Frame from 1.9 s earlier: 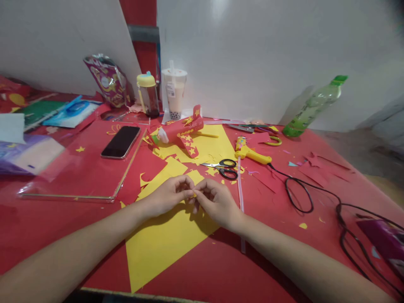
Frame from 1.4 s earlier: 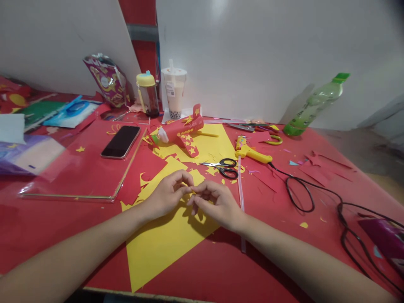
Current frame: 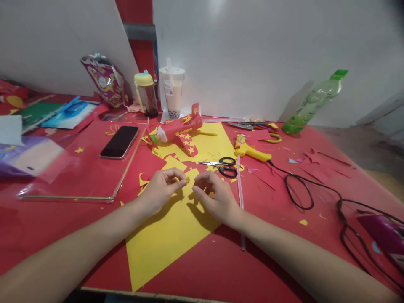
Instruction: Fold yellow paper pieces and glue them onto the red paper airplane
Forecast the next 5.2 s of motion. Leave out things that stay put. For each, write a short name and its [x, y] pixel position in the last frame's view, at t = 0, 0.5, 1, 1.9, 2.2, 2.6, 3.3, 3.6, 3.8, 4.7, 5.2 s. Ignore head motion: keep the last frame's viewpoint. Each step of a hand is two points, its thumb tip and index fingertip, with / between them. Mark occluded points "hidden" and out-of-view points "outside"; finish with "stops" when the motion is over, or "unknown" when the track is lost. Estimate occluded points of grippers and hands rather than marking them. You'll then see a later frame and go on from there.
yellow hot glue gun: [246, 150] [246, 150] [246, 150] [246, 150] [246, 150] [246, 150] [248, 152] [248, 155] [250, 151] [233, 158] [224, 170]
tiny yellow paper cutout: [187, 180] [194, 187] [192, 187] [191, 188] [192, 187] [185, 173] [183, 170] [182, 169] [181, 168] [179, 165] [178, 166]
left hand: [188, 181]/[184, 183] [194, 189]/[191, 194] [190, 188]/[190, 192] [193, 190]/[192, 187] [192, 189]/[191, 187] [184, 175]/[183, 177] [182, 172]/[182, 173] [179, 172]/[181, 174] [180, 173]/[181, 173] [178, 167]/[179, 169] [171, 167]/[174, 172]
right hand: [194, 187]/[196, 184] [195, 185]/[197, 189] [198, 183]/[198, 185] [194, 186]/[197, 188] [196, 181]/[198, 186] [223, 163]/[220, 162] [260, 162]/[256, 150] [264, 163]/[259, 149] [266, 161]/[260, 148] [229, 177]/[225, 177] [226, 187]/[216, 178]

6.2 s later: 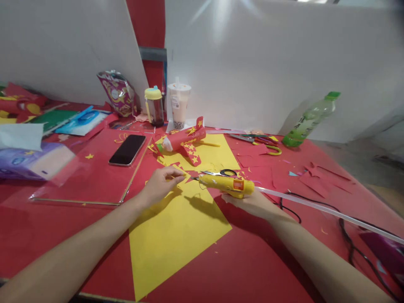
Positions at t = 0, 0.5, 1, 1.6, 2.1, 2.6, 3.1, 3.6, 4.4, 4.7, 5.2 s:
yellow hot glue gun: [230, 184] [230, 184] [232, 183] [230, 183] [229, 183] [229, 183] [229, 183] [229, 183] [253, 159] [252, 160] [243, 168]
tiny yellow paper cutout: [186, 176] [184, 173] [185, 174] [188, 176] [188, 176] [187, 176] [187, 176] [188, 177] [179, 167] [166, 143] hidden
left hand: [184, 177]/[185, 179] [185, 175]/[182, 178] [186, 175]/[180, 182] [187, 179]/[186, 183] [188, 180]/[187, 183] [188, 180]/[186, 183] [188, 180]/[186, 183] [188, 179]/[187, 183] [177, 169]/[179, 172] [164, 144]/[166, 145] [177, 134]/[177, 135]
right hand: [223, 196]/[213, 182] [222, 197]/[211, 180] [223, 196]/[214, 179] [222, 196]/[214, 184] [221, 195]/[212, 180] [221, 194]/[212, 177] [221, 194]/[213, 179] [222, 195]/[213, 181] [239, 169]/[239, 166] [241, 170]/[241, 172] [237, 173]/[235, 170]

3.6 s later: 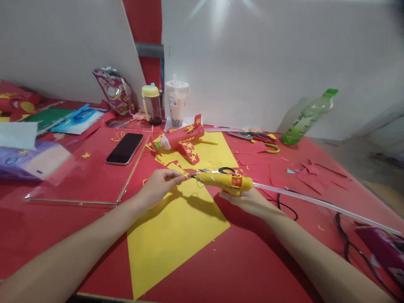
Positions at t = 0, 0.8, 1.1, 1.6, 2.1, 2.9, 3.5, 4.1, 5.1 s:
yellow hot glue gun: [227, 181] [250, 158] [249, 158] [239, 167] [237, 167] stops
tiny yellow paper cutout: [186, 175] [177, 165] [163, 141] hidden hidden hidden hidden hidden hidden
left hand: [186, 178]/[185, 182] [175, 167]/[177, 171] [161, 143]/[163, 144] [175, 132]/[175, 133] [182, 130]/[181, 133] [181, 131]/[180, 135] [182, 133]/[179, 132] [183, 130]/[182, 133] [180, 129]/[183, 131]
right hand: [220, 193]/[211, 179] [237, 167]/[237, 164] [239, 168]/[239, 170] [235, 171]/[233, 168] stops

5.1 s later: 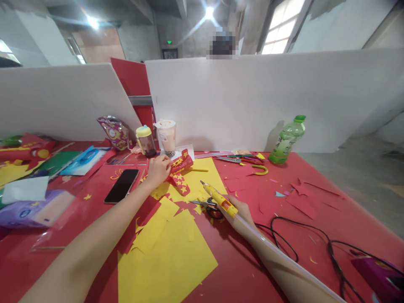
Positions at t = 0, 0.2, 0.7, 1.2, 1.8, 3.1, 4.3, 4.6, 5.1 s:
left hand: [169, 165]/[173, 165] [168, 168]/[174, 166] [169, 169]/[175, 167] [168, 170]/[174, 164] [167, 172]/[173, 165] [170, 174]/[172, 165] [174, 163]/[172, 161] stops

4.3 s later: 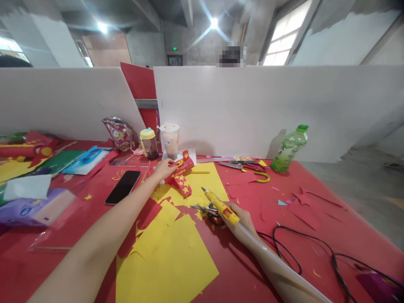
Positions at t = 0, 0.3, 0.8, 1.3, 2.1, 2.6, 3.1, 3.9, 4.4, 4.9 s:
yellow hot glue gun: [221, 207] [221, 207] [221, 207] [221, 206] [230, 197] [226, 195] [231, 199] stops
small yellow paper rectangle: [168, 213] [168, 213] [168, 213] [168, 213] [168, 213] [171, 217] [173, 221] [172, 224] [175, 228] [178, 221]
left hand: [177, 166]/[175, 164] [176, 167]/[175, 164] [174, 164]/[174, 162] [167, 170]/[169, 164] [162, 227]/[172, 206] [177, 230]/[181, 213] [171, 227]/[177, 209] [169, 215]/[169, 209] [174, 219]/[172, 219] [174, 218]/[173, 216]
right hand: [222, 212]/[219, 206] [223, 213]/[219, 206] [222, 213]/[218, 206] [222, 212]/[219, 205] [237, 202]/[237, 198] [229, 203]/[227, 198] [180, 238]/[178, 223] [184, 223]/[181, 212] [185, 216]/[184, 217] [190, 211]/[191, 214]

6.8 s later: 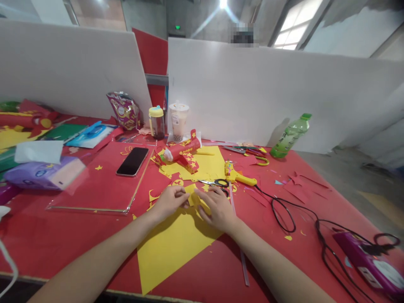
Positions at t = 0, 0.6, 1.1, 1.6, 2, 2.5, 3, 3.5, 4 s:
small yellow paper rectangle: [192, 194] [195, 197] [195, 197] [194, 198] [195, 197] [196, 198] [195, 197] [195, 199] [195, 205]
right hand: [201, 204]/[193, 192] [197, 198]/[199, 195] [197, 198]/[198, 196] [197, 198]/[198, 196] [198, 198]/[198, 199] [198, 199]/[199, 200] [198, 201]/[201, 203] [196, 200]/[197, 202] [201, 194]/[199, 201]

